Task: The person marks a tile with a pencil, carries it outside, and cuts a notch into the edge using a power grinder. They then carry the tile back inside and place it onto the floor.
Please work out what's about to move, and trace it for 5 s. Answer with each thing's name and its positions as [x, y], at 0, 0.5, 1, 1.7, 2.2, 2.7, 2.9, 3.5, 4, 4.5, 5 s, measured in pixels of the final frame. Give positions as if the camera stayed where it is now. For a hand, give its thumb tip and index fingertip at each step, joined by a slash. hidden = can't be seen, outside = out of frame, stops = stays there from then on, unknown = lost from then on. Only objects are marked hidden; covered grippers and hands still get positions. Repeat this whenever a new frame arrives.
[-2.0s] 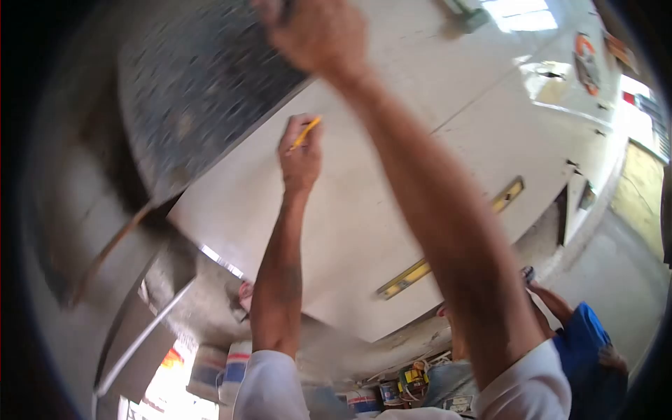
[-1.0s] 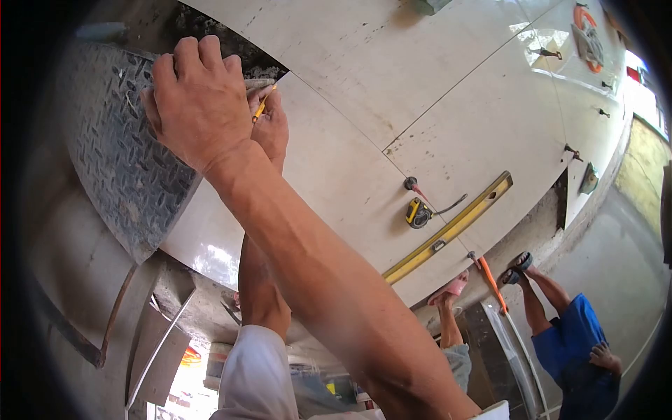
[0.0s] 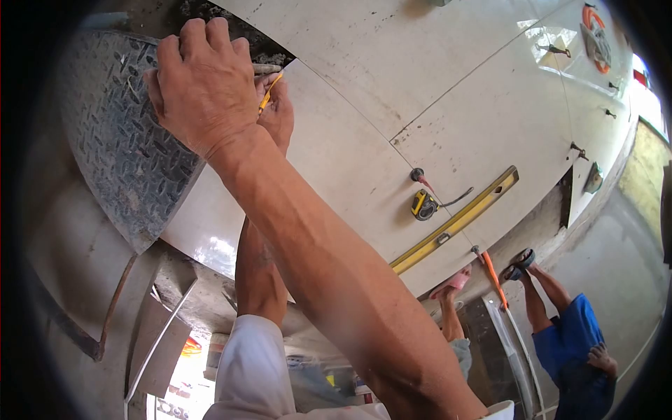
yellow pencil: [269, 92] [265, 97] [259, 96] [260, 95] [261, 97] [324, 168] [347, 194] [396, 253] stops
large white rectangular tile: [304, 168] [304, 168] [304, 168] [304, 168] [304, 168] [304, 168] [304, 168] [290, 140] [316, 169] [310, 161] [303, 154]
left hand: [281, 81]/[279, 78] [275, 85]/[273, 87] [270, 86]/[267, 90] [271, 82]/[267, 87] [271, 82]/[270, 89] [306, 143]/[296, 136] [369, 250]/[359, 235] [235, 272]/[226, 269] [248, 278]/[243, 278] [244, 277]/[241, 277] [247, 278]/[246, 281]
right hand: [157, 78]/[174, 59] [160, 79]/[175, 61] [162, 78]/[176, 61] [160, 77]/[176, 59] [158, 78]/[174, 60] [152, 80]/[174, 54] [154, 68]/[178, 42] [355, 155]/[376, 124] [370, 147]/[382, 113] [377, 132]/[392, 96] [366, 150]/[387, 112]

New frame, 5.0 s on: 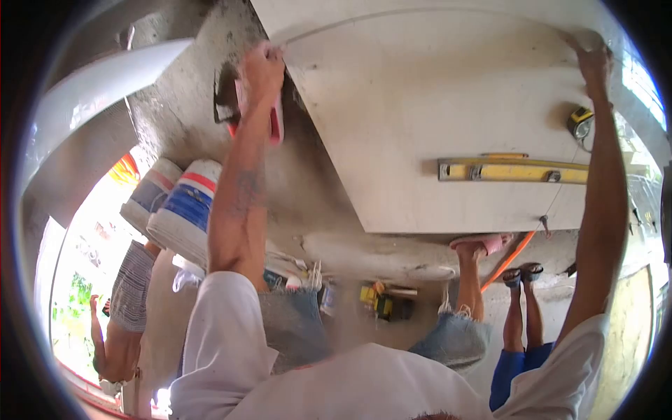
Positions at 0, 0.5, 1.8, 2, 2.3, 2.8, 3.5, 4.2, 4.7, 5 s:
large white rectangular tile: [425, 6] outside [455, 115] [460, 338] outside outside [206, 375] [128, 309] [103, 278] [96, 259]
left hand: [284, 48]/[275, 55] [291, 38]/[284, 39] [171, 144]/[192, 135] [169, 419]/[173, 380] outside [198, 391]/[203, 374] [212, 375]/[213, 369] [129, 322]/[128, 322] [104, 290]/[105, 291] [91, 266]/[92, 265]
right hand: [562, 34]/[591, 34] [565, 19]/[597, 29] [618, 238]/[614, 209] [579, 362]/[584, 333] outside outside [173, 412]/[167, 399] [109, 333]/[106, 323] [80, 279]/[79, 272] [80, 258]/[80, 252]

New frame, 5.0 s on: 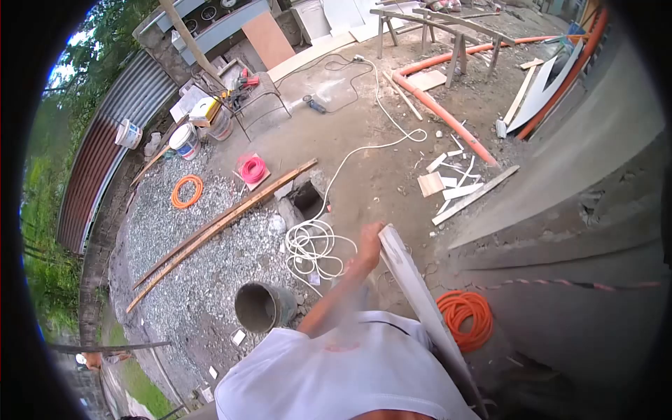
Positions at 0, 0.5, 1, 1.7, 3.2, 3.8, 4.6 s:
large white rectangular tile: [428, 313] [378, 145] [331, 58] [322, 62] [328, 130] [315, 143] [314, 146]
left hand: [379, 226]/[383, 237] [337, 71]/[342, 81] [274, 58]/[282, 63] [288, 72]/[291, 80] [347, 143]/[352, 145] [332, 154]/[337, 159] [329, 157]/[333, 163]
right hand: [510, 337]/[507, 329] [468, 188]/[466, 189] [401, 42]/[401, 47] [344, 39]/[347, 44] [311, 113]/[310, 114] [299, 122]/[298, 124] [298, 127]/[296, 127]

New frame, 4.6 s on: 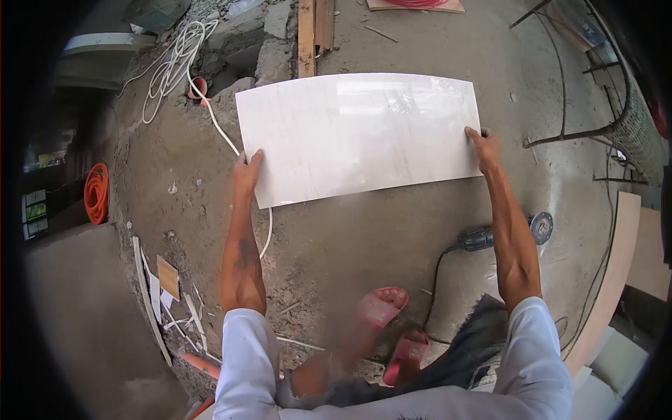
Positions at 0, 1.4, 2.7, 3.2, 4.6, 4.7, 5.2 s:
blue angle grinder: [499, 235] [500, 224] [308, 72] [343, 86] [487, 123] [488, 124] [494, 129]
left hand: [260, 151]/[255, 152] [302, 230]/[279, 215] [295, 55]/[317, 60] [322, 36]/[353, 60] [518, 92]/[497, 106] [518, 92]/[497, 108] [525, 97]/[503, 116]
right hand: [466, 131]/[475, 132] [492, 218]/[495, 222] [354, 119]/[328, 117] [494, 116]/[501, 118] [495, 117]/[482, 122] [500, 115]/[482, 119] [508, 115]/[493, 128]

